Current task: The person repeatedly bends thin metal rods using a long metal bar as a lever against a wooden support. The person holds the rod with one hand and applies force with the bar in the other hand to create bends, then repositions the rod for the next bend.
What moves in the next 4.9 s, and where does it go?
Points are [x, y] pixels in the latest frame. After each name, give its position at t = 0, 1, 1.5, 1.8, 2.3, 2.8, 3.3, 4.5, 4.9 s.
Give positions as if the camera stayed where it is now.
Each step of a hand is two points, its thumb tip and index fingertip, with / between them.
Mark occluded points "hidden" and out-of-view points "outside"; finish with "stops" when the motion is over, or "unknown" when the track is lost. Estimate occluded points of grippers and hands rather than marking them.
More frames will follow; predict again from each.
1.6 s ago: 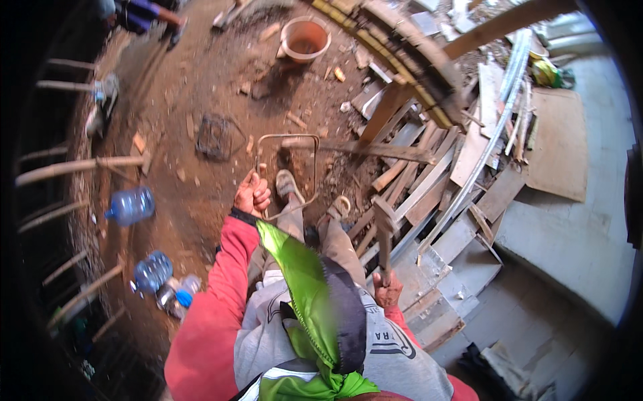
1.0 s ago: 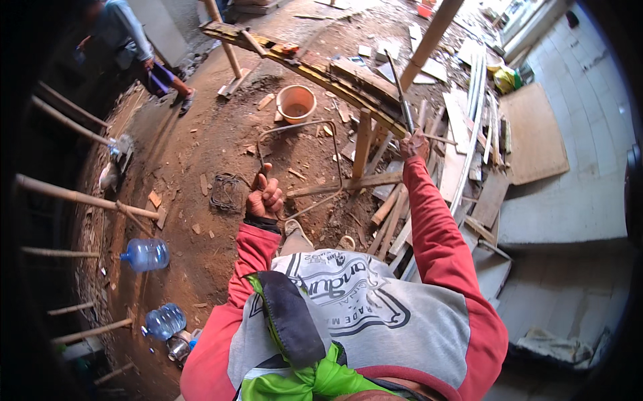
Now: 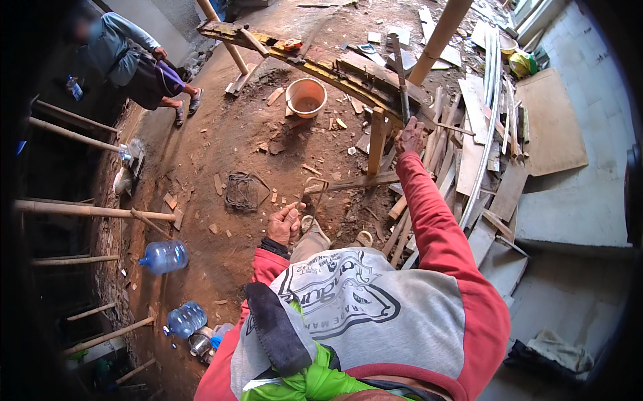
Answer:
thin bent metal rod: [318, 192] [359, 220] [364, 259] [359, 267] [303, 237] [365, 249] [408, 256] [336, 157] [394, 132]
long metal bending bar: [403, 88] [406, 123] [406, 123] [406, 123] [406, 123] [406, 123] [406, 123] [414, 111] [472, 171]
left hand: [294, 209]/[302, 206] [329, 182]/[320, 155] [374, 151]/[374, 137] [354, 148]/[350, 134] [259, 127]/[260, 130] [317, 139]/[319, 133] [354, 211]/[357, 197] [298, 177]/[289, 180] [354, 136]/[347, 134]
right hand: [402, 131]/[410, 122] [373, 203]/[367, 217] [406, 198]/[401, 206] [362, 230]/[376, 234] [325, 303]/[340, 300] [504, 176]/[491, 185] [501, 172]/[484, 190] [411, 163]/[415, 169] [434, 219]/[433, 229]

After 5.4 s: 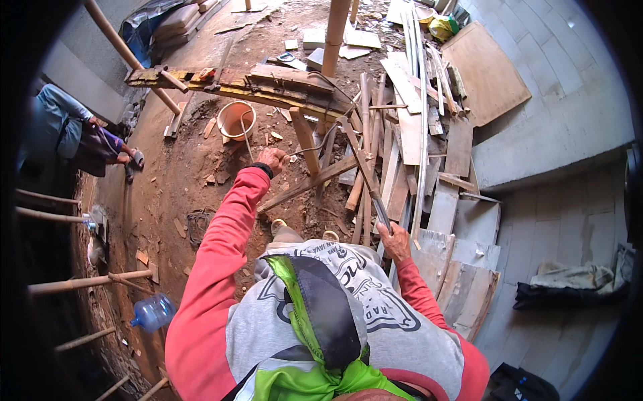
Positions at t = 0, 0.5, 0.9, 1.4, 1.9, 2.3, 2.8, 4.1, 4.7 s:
thin bent metal rod: [320, 146] [316, 144] [315, 141] [313, 141] [309, 136] [306, 131] [306, 125] [289, 128] [282, 128]
long metal bending bar: [370, 182] [368, 179] [369, 177] [361, 195] [362, 203] [368, 198] [369, 191] [391, 158] [409, 125]
left hand: [288, 158]/[282, 160] [279, 157]/[271, 156] [278, 150]/[268, 151] [275, 149]/[264, 150] [267, 142]/[261, 142] [262, 136]/[260, 136] [261, 130]/[255, 132] [252, 127]/[240, 130] [247, 127]/[227, 135]
right hand: [379, 226]/[386, 232] [389, 219]/[401, 221] [390, 220]/[401, 219] [383, 223]/[383, 237] [378, 228]/[372, 231] [386, 218]/[375, 219] [387, 217]/[379, 216] [405, 180]/[396, 181] [431, 136]/[422, 144]

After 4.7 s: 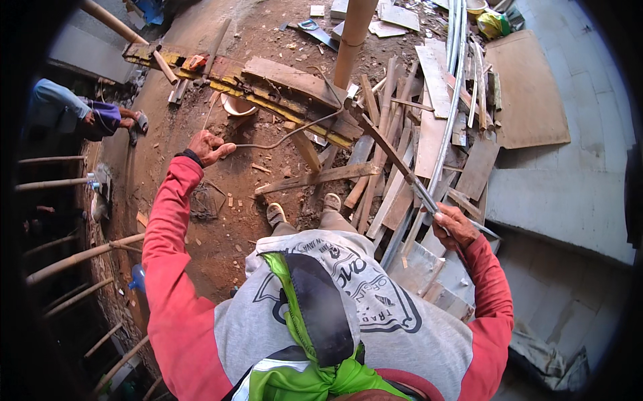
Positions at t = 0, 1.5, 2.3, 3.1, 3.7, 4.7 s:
thin bent metal rod: [273, 146] [278, 174] [251, 162] [276, 184] [257, 166] [270, 174]
long metal bending bar: [418, 186] [381, 196] [381, 176] [351, 194] [370, 183] [366, 192]
left hand: [231, 148]/[211, 152] [242, 192]/[230, 206] [215, 178]/[200, 188] [257, 222]/[255, 236] [229, 199]/[218, 215] [244, 207]/[234, 220]
right hand: [437, 216]/[425, 215] [393, 224]/[395, 235] [401, 198]/[400, 210] [363, 225]/[367, 233] [382, 202]/[384, 213] [372, 211]/[375, 226]

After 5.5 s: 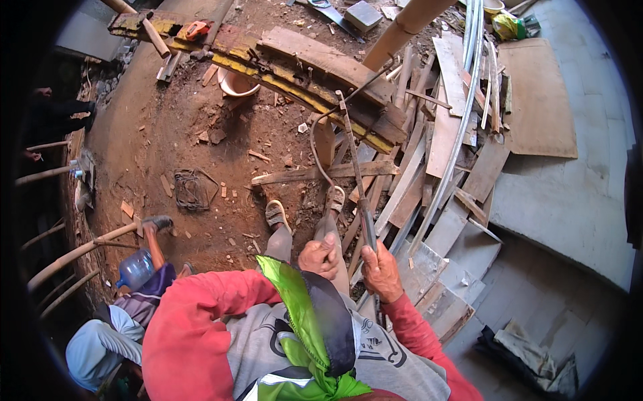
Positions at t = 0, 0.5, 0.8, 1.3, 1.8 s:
long metal bending bar: [364, 206] [373, 206] [377, 215] [379, 214] [353, 200]
left hand: [329, 232]/[329, 258] [321, 228]/[315, 253] [305, 222]/[296, 248] [312, 228]/[303, 254] [334, 226]/[330, 255]
right hand: [364, 249]/[368, 255] [375, 243]/[377, 254] [385, 243]/[388, 257] [383, 244]/[384, 259] [349, 243]/[350, 247]

